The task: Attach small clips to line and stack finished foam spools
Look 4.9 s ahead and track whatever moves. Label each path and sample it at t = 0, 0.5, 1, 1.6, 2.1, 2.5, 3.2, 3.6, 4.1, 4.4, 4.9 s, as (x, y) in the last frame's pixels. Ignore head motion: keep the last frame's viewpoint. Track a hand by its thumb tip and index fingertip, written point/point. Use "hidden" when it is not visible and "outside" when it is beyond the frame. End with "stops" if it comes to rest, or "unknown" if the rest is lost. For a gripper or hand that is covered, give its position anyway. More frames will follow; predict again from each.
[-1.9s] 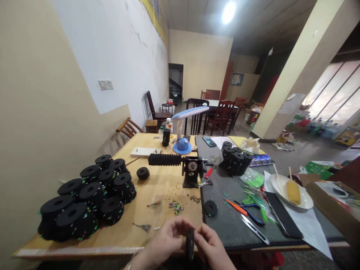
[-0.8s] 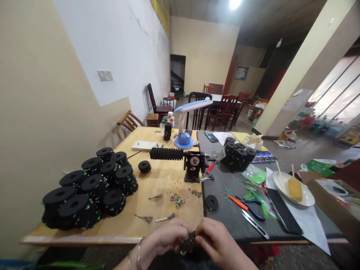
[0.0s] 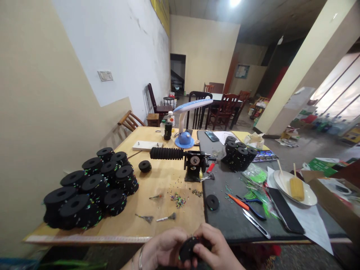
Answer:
black foam spool: (189, 248) (192, 237) (194, 236) (192, 232) (191, 230) (192, 227) (194, 238) (192, 240) (194, 239) stops
left hand: (192, 247)/(196, 257) (197, 237)/(202, 236) (196, 235)/(202, 227) (193, 229)/(195, 228) (188, 226)/(192, 223) (188, 223)/(191, 220) (196, 231)/(194, 233) (192, 235)/(196, 224) (193, 233)/(193, 231) (191, 233)/(193, 222) (195, 244)/(196, 218)
right hand: (194, 245)/(195, 248) (196, 240)/(197, 243) (197, 238)/(195, 240) (198, 235)/(195, 230) (204, 230)/(200, 231) (203, 234)/(198, 225) (197, 237)/(190, 231) (198, 242)/(190, 241) (205, 233)/(205, 243) (204, 232)/(205, 242) (202, 234)/(201, 240)

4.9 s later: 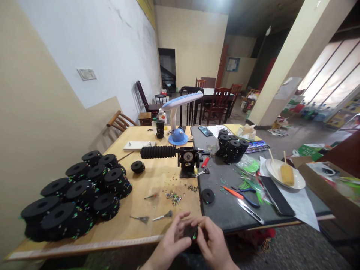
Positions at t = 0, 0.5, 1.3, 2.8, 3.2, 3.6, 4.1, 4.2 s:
black foam spool: (191, 233) (193, 238) (192, 239) (195, 241) (195, 242) (197, 242) (183, 240) (180, 242)
left hand: (190, 239)/(191, 213) (193, 243)/(192, 220) (191, 246)/(193, 220) (195, 241)/(198, 230) (197, 240)/(198, 232) (195, 240)/(195, 232) (182, 235)/(183, 230) (178, 237)/(179, 232)
right hand: (197, 228)/(197, 234) (197, 227)/(196, 233) (197, 234)/(197, 240) (198, 235)/(197, 242) (197, 233)/(196, 239) (201, 224)/(201, 231) (196, 213)/(195, 214) (193, 211)/(190, 212)

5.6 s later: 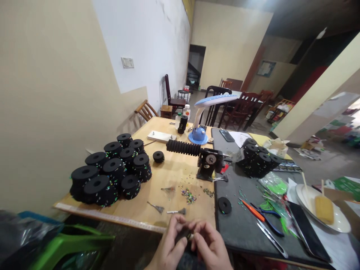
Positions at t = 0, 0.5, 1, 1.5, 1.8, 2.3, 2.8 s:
left hand: (187, 235)/(187, 223) (186, 239)/(187, 225) (186, 242)/(189, 226) (189, 240)/(190, 221) (191, 242)/(191, 224) (189, 236)/(190, 223) (192, 233)/(189, 226)
right hand: (195, 232)/(193, 237) (193, 237)/(190, 241) (192, 240)/(190, 245) (198, 235)/(193, 228) (196, 234)/(192, 232) (194, 238)/(193, 245) (193, 244)/(190, 248)

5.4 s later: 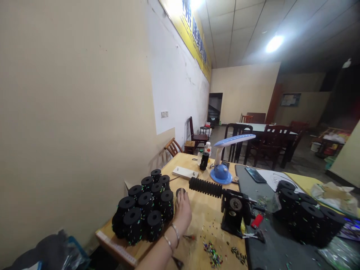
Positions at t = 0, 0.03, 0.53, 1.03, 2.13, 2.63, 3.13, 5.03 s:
black foam spool: (181, 192) (181, 192) (186, 193) outside hidden outside outside outside
left hand: (184, 205)/(188, 193) (184, 202)/(187, 191) (189, 195)/(188, 188) outside/(212, 260) outside outside outside unknown

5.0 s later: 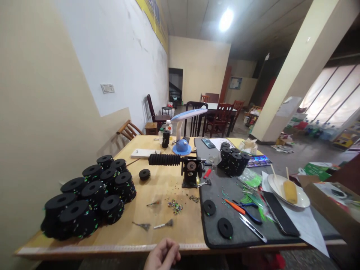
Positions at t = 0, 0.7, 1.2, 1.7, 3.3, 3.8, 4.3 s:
small bunch of clips with orange tip: (154, 203) (154, 203) (154, 203) (154, 203) (154, 203) (157, 198) (168, 219)

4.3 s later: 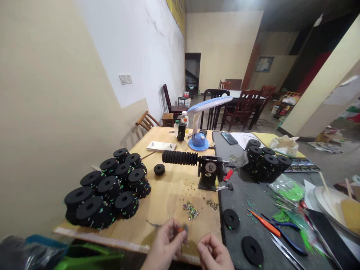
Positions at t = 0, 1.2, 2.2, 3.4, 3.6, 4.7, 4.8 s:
small bunch of clips with orange tip: (182, 229) (192, 243) (187, 242) (191, 246) (192, 247) (191, 253) (191, 254)
left hand: (188, 229)/(182, 233) (200, 247)/(190, 247) (197, 241)/(193, 246) (202, 248)/(198, 251) (201, 248)/(197, 251) (199, 260)/(199, 258) (199, 261)/(199, 259)
right hand: (199, 241)/(200, 252) (196, 242)/(196, 251) (200, 250)/(199, 262) (202, 243)/(201, 252) (205, 242)/(204, 252) (208, 243)/(207, 254) (208, 243)/(208, 254)

